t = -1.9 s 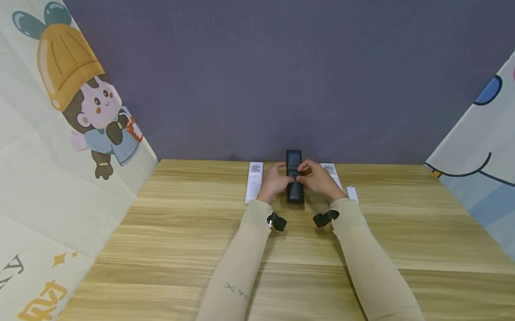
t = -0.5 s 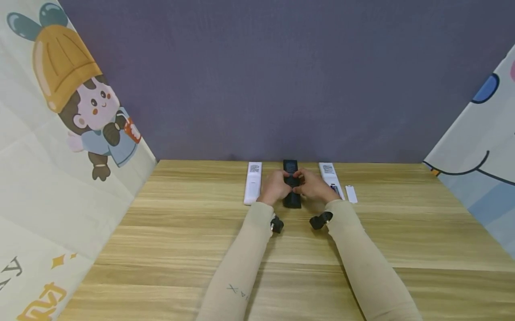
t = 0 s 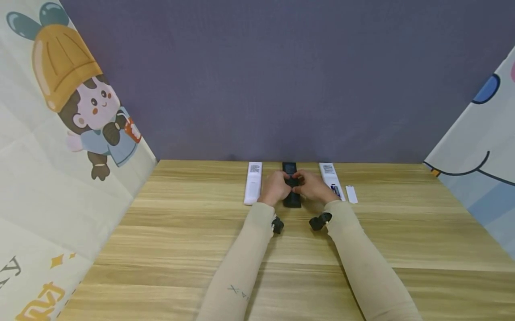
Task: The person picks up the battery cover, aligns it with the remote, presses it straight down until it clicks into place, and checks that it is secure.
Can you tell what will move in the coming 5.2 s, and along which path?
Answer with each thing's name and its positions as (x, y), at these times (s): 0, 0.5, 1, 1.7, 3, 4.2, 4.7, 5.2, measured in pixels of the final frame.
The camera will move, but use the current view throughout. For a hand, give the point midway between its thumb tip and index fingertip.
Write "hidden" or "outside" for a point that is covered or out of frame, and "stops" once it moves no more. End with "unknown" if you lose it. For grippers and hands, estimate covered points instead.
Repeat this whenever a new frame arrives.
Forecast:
left hand: (292, 183) (292, 183) (292, 183) (295, 173) (326, 185) (341, 185) stops
right hand: (295, 183) (294, 183) (295, 183) (314, 166) (355, 183) (355, 186) (355, 185) (358, 183)

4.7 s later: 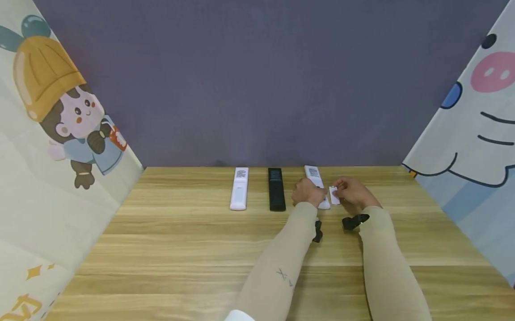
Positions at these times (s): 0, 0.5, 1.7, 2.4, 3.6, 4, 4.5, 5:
white battery cover: (334, 195) (336, 196) (336, 195) (336, 194) (335, 184) (335, 180) (333, 178) (330, 180)
left hand: (323, 190) (323, 191) (317, 186) (317, 185) (318, 179) stops
right hand: (337, 191) (340, 189) (341, 189) (341, 189) (341, 177) (340, 172) (339, 170) (336, 170)

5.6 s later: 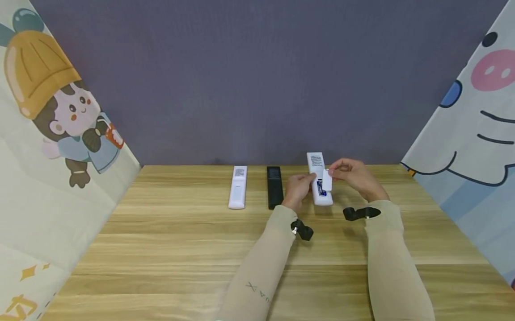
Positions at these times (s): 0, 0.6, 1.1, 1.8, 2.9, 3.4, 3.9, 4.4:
right hand: (332, 170) (330, 174) (329, 176) stops

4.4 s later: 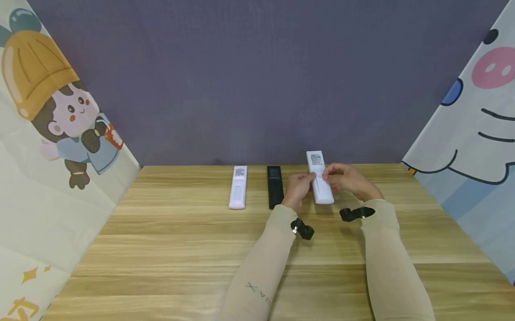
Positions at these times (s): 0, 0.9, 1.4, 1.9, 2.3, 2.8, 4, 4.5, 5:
left hand: (319, 175) (323, 178) (322, 177) (322, 178) (321, 178) (321, 178) (318, 183) (317, 187) (317, 192)

